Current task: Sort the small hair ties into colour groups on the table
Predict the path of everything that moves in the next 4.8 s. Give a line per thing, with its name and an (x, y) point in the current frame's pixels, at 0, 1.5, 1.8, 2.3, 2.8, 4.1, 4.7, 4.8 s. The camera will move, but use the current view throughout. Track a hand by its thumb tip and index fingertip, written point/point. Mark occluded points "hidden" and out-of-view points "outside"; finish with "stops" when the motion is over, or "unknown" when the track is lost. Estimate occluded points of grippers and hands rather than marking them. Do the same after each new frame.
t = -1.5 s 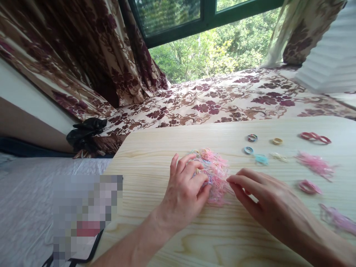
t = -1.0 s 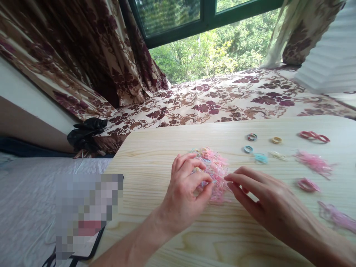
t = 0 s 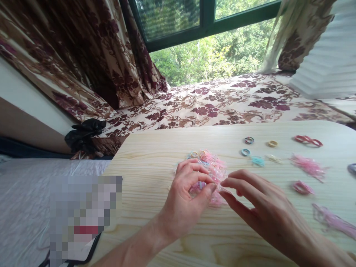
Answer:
small light blue hair tie: (219, 186) (261, 161) hidden hidden hidden hidden hidden hidden
left hand: (211, 181)/(215, 187) (196, 174)/(202, 174) (190, 167)/(196, 167) (187, 170)/(195, 171) (199, 184)/(197, 187) (204, 185)/(206, 190) (209, 190)/(211, 196) (209, 190)/(210, 196)
right hand: (227, 190)/(222, 188) (267, 161)/(265, 165) (255, 163)/(252, 165) (237, 179)/(233, 183) (235, 182)/(232, 189) (226, 192)/(220, 189) (226, 192)/(218, 194) (227, 193)/(218, 194)

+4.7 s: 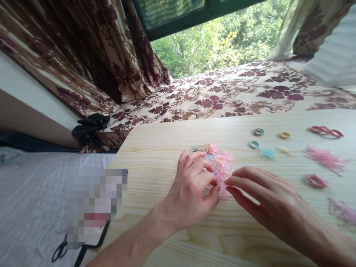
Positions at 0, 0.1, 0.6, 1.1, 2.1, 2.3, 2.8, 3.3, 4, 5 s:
small pale yellow hair tie: (219, 185) (219, 185) (221, 186) (242, 168) (278, 153) hidden hidden hidden hidden hidden
left hand: (216, 183)/(217, 189) (216, 183)/(216, 189) (217, 183)/(217, 189) (209, 177)/(213, 183) (205, 172)/(210, 174) (202, 169)/(207, 170) (204, 175)/(211, 178) (209, 182)/(216, 185) (208, 177)/(214, 178) (177, 182)/(177, 168)
right hand: (234, 186)/(226, 187) (235, 186)/(226, 187) (232, 188)/(224, 188) (251, 168)/(246, 169) (282, 153)/(278, 154) (268, 156)/(262, 159) (245, 185)/(247, 198) (243, 184)/(253, 197) (250, 178)/(261, 195) (254, 182)/(247, 184)

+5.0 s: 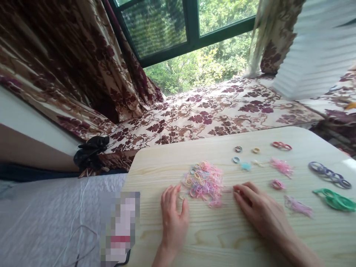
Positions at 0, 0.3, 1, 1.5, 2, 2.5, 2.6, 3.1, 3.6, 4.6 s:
small purple hair tie: (228, 191) (228, 191) (228, 191) (227, 191) (234, 197) (231, 196) (231, 195) (294, 202) (300, 205) hidden
left hand: (182, 198)/(180, 186) (181, 199)/(180, 188) (182, 198)/(181, 189) (182, 198)/(182, 190) (182, 199)/(185, 193) stops
right hand: (236, 191)/(233, 192) (235, 191)/(231, 190) (242, 197)/(237, 197) (241, 198)/(230, 192) (243, 197)/(238, 197) (238, 193)/(237, 200) (238, 193)/(237, 201) (299, 202)/(299, 209) (308, 205)/(306, 211) (227, 196)/(223, 197)

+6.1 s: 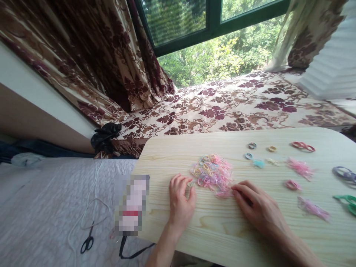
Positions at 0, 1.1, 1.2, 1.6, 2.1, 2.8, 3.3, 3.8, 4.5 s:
small translucent hair tie: hidden hidden hidden hidden hidden (203, 178) (224, 193) (227, 194) (235, 191)
left hand: (190, 186)/(193, 180) (198, 180)/(202, 179) (198, 177)/(202, 178) (200, 176)/(202, 176) (199, 176)/(202, 179) (200, 178)/(204, 180) (217, 192)/(222, 195) (219, 194)/(225, 197) (204, 183)/(211, 183)

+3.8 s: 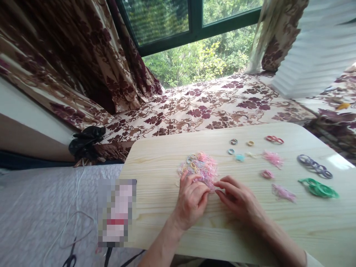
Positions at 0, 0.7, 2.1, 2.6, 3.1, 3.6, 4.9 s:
small translucent hair tie: (213, 189) (220, 185) hidden hidden hidden hidden hidden
left hand: (206, 190)/(211, 192) (191, 181)/(198, 180) (186, 178)/(191, 175) (179, 178)/(183, 175) (188, 177)/(194, 169) (188, 177)/(194, 172) (203, 186)/(206, 188)
right hand: (218, 189)/(212, 186) (223, 184)/(219, 187) (222, 180)/(217, 178) (222, 180)/(217, 180) (221, 180)/(217, 180) (221, 180)/(217, 179) (215, 189)/(212, 187)

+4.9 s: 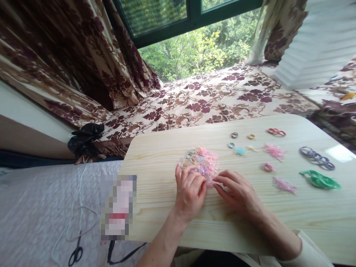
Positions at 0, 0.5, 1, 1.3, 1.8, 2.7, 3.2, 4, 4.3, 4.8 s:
small pink hair tie: (210, 182) (235, 172) (259, 145) hidden hidden hidden hidden hidden hidden hidden
small pale yellow hair tie: hidden hidden hidden hidden hidden hidden (201, 180) (212, 185) (216, 180) (248, 150)
left hand: (203, 180)/(206, 182) (198, 178)/(203, 176) (194, 176)/(199, 175) (193, 176)/(198, 174) (191, 174)/(196, 172) (195, 183)/(196, 182) (197, 180)/(200, 183) (207, 185)/(209, 187) (192, 175)/(196, 174) (189, 175)/(194, 171)
right hand: (216, 183)/(212, 182) (240, 173)/(236, 175) (259, 142)/(259, 146) (265, 140)/(265, 145) (224, 175)/(219, 177) (222, 176)/(218, 177) (222, 178)/(217, 178) (217, 185)/(213, 185) (219, 182)/(215, 184) (249, 149)/(247, 152)

